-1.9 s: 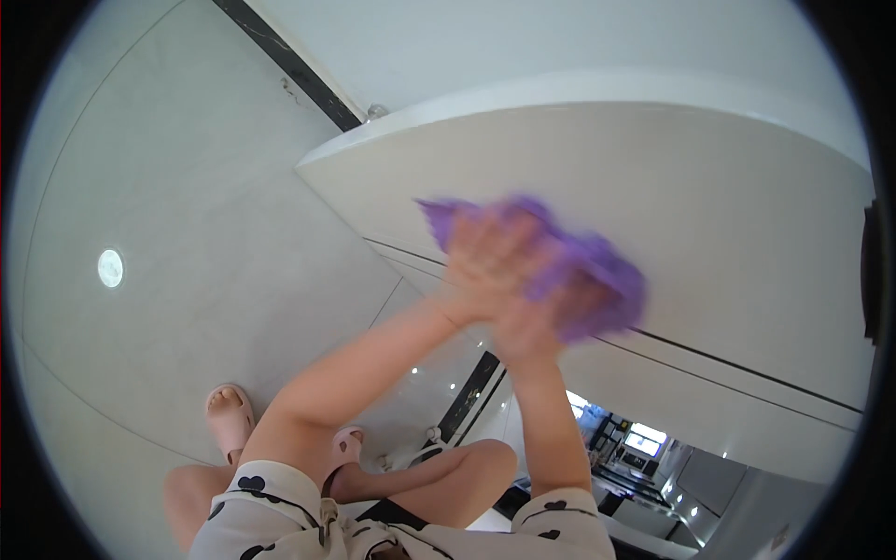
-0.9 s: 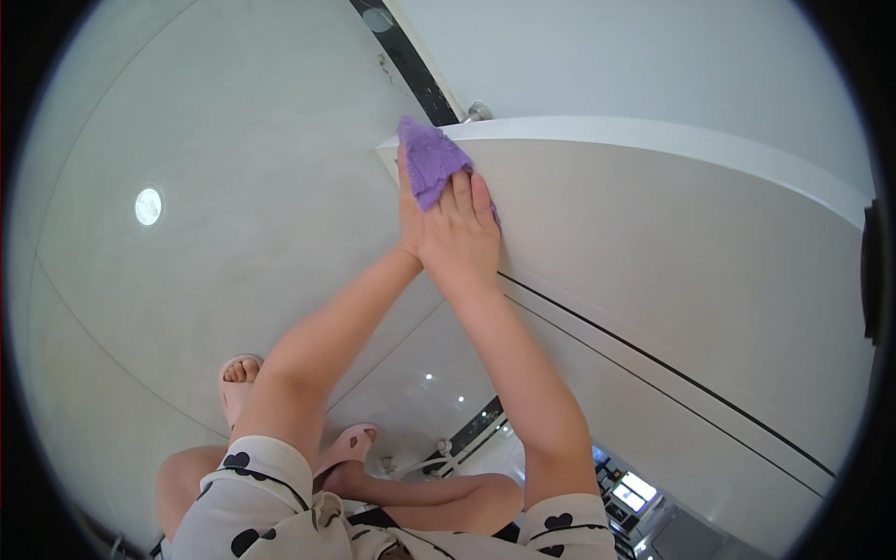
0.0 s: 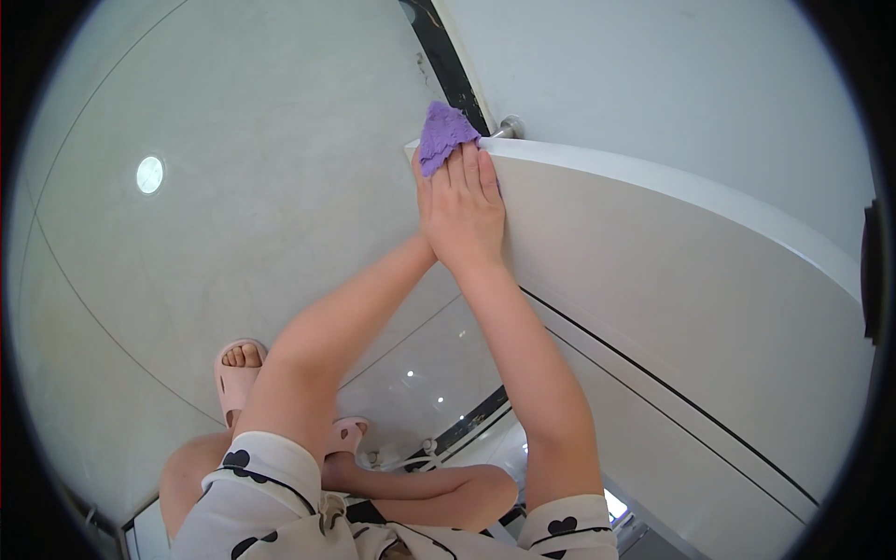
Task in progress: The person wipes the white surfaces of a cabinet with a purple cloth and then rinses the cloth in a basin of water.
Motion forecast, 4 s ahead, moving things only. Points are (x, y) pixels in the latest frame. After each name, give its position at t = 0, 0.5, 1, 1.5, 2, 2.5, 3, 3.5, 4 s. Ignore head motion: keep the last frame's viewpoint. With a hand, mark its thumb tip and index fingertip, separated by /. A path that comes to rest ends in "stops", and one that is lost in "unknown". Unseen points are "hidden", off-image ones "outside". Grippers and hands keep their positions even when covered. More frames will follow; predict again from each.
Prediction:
purple cloth: (445, 134) (651, 224) (414, 152) (564, 266) (434, 190) (607, 331) (613, 301) (610, 380) (652, 422)
left hand: (487, 164)/(467, 141) (631, 224)/(629, 170) (464, 189)/(435, 163) (561, 268)/(560, 216) (486, 239)/(441, 207) (600, 348)/(617, 311) (616, 314)/(626, 265) (586, 363)/(617, 384) (631, 418)/(652, 422)
right hand: (438, 184)/(447, 156) (570, 258)/(632, 214) (405, 197)/(418, 172) (505, 301)/(560, 267) (420, 234)/(434, 213) (541, 372)/(593, 346) (547, 343)/(601, 322) (569, 392)/(626, 396) (632, 427)/(661, 434)

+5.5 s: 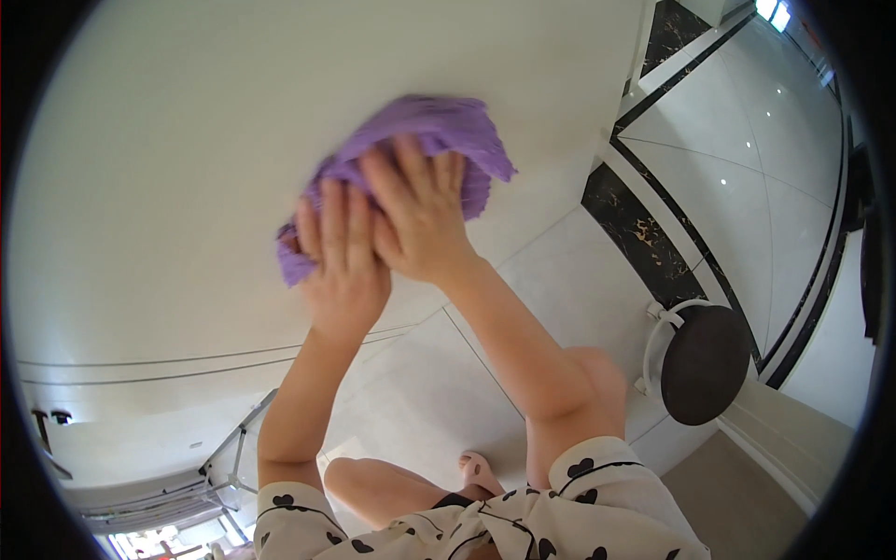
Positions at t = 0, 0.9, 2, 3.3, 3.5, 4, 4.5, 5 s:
purple cloth: (399, 154) (478, 137) (535, 44) (543, 179) (546, 155) (549, 192) (557, 179) (574, 205)
left hand: (373, 229)/(361, 190) (430, 206)/(454, 160) (481, 102)/(531, 41) (517, 214)/(551, 183) (518, 210)/(548, 170) (514, 248)/(548, 220) (529, 252)/(530, 213) (552, 241)/(559, 219)
right hand: (370, 217)/(364, 158) (467, 147)/(511, 100) (538, 52)/(575, 17) (573, 168)/(582, 166) (563, 136)/(595, 126) (568, 173)/(587, 167) (547, 176)/(577, 162) (575, 197)/(585, 195)

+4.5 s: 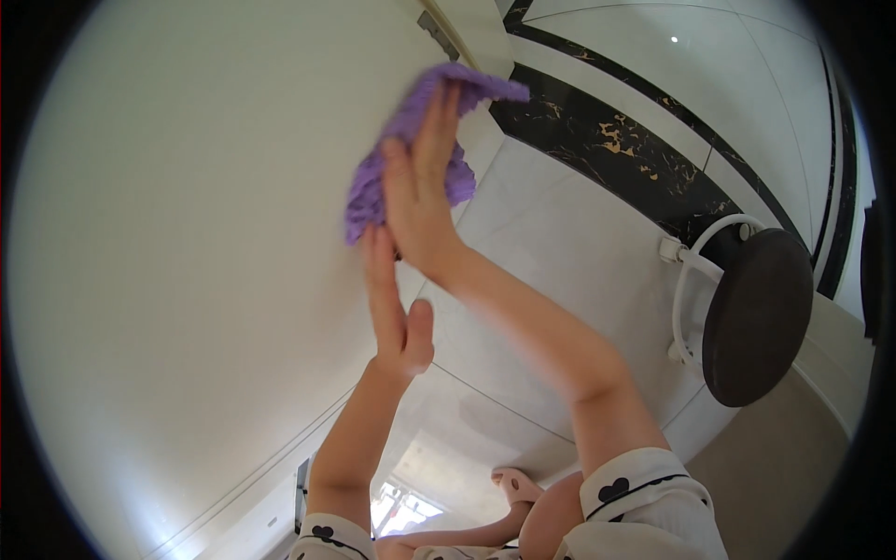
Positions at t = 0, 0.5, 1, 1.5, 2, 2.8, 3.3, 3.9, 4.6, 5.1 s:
purple cloth: (413, 140) (494, 146) (432, 153) (494, 153) (422, 239) (368, 220) (403, 167) (204, 209) (210, 183) (425, 117)
left hand: (421, 285)/(390, 227) (475, 223)/(473, 183) (423, 280)/(405, 230) (482, 210)/(481, 181) (427, 308)/(408, 277) (398, 364)/(356, 320) (417, 304)/(375, 251) (326, 434)/(273, 370) (319, 432)/(263, 356) (446, 249)/(406, 189)
right hand: (393, 145)/(444, 88) (493, 131)/(510, 119) (413, 162)/(460, 104) (504, 134)/(502, 129) (425, 228)/(452, 210) (341, 258)/(390, 185) (379, 180)/(428, 113) (176, 359)/(115, 282) (171, 325)/(127, 216) (427, 108)/(468, 61)

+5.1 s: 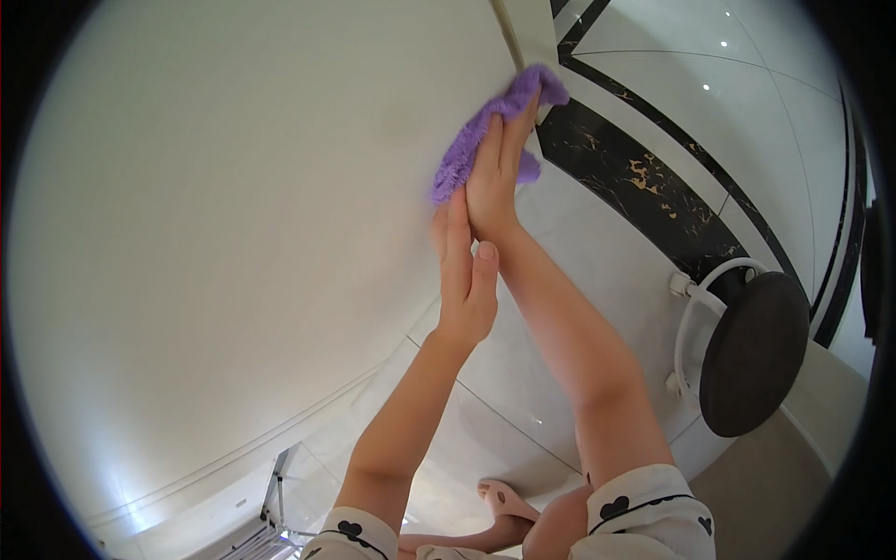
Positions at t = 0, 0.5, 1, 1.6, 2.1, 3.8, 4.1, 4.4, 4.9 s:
purple cloth: (486, 129) (463, 274) (251, 248) (380, 264) (394, 193) (355, 231) (141, 290) (365, 154) (387, 187)
left hand: (488, 247)/(458, 189) (413, 305)/(436, 288) (278, 305)/(213, 309) (428, 352)/(367, 324) (451, 295)/(390, 235) (438, 329)/(360, 253) (275, 438)/(192, 378) (422, 286)/(370, 205) (455, 302)/(405, 224)
right hand: (487, 121)/(527, 86) (466, 258)/(457, 247) (286, 271)/(261, 212) (363, 292)/(391, 231) (333, 222)/(418, 112) (292, 256)/(374, 133) (172, 343)/(113, 262) (299, 202)/(388, 71) (360, 210)/(448, 103)

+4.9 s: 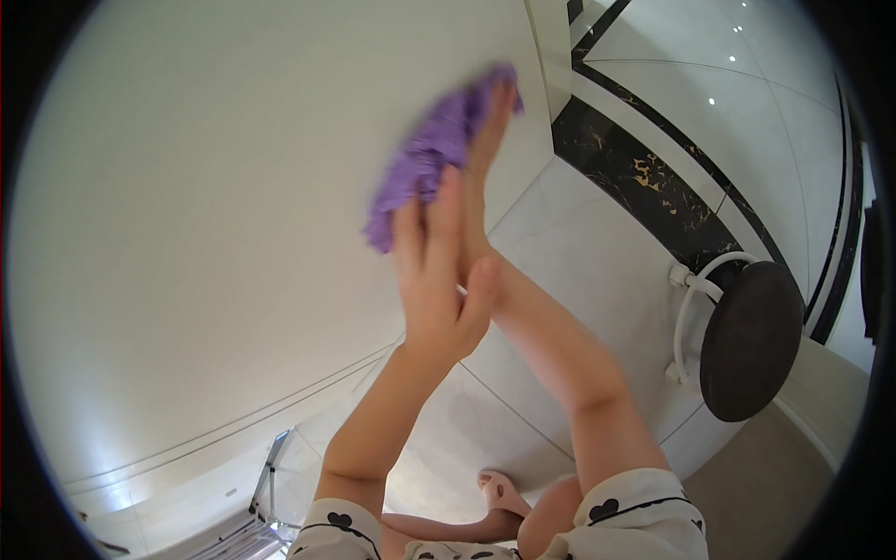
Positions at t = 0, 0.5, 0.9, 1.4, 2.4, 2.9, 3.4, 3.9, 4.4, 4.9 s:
purple cloth: (437, 147) (521, 143) (535, 170) (459, 263) (450, 264) (449, 259) (477, 248) (443, 285) (446, 280) (469, 257)
left hand: (490, 254)/(449, 183) (544, 205)/(533, 157) (548, 207)/(539, 177) (470, 298)/(466, 270) (426, 316)/(431, 285) (436, 315)/(430, 282) (463, 304)/(457, 275) (449, 329)/(436, 304) (445, 331)/(433, 309) (469, 301)/(458, 280)
right hand: (411, 166)/(493, 83) (520, 170)/(554, 135) (550, 162)/(530, 149) (454, 259)/(463, 240) (443, 279)/(465, 249) (443, 280)/(464, 242) (463, 265)/(479, 232) (439, 297)/(451, 261) (434, 298)/(461, 259) (469, 268)/(481, 233)

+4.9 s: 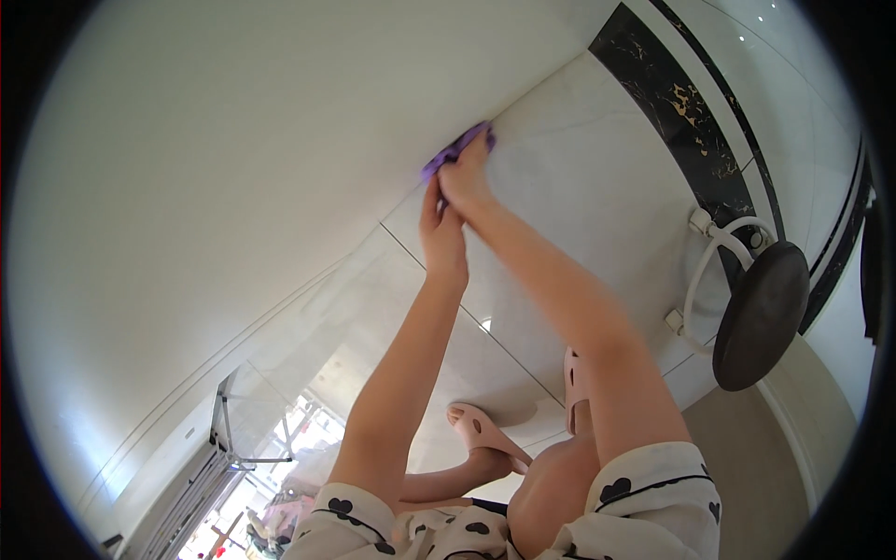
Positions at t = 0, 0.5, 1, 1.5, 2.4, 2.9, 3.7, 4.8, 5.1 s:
purple cloth: (456, 147) (424, 178) (339, 269) (345, 217) (264, 133) (466, 112) (515, 47) (570, 44) (542, 74)
left hand: (455, 202)/(439, 175) (418, 233)/(413, 205) (343, 304)/(331, 281) (322, 304)/(317, 269) (243, 381)/(227, 302) (423, 169)/(436, 144) (434, 131)/(460, 102) (534, 73)/(546, 64) (512, 108)/(518, 98)
right hand: (451, 162)/(472, 121) (416, 193)/(451, 150) (342, 271)/(356, 236) (311, 269)/(347, 197) (194, 297)/(166, 202) (465, 114)/(508, 80) (503, 62)/(558, 20) (572, 44)/(593, 28) (535, 72)/(536, 54)

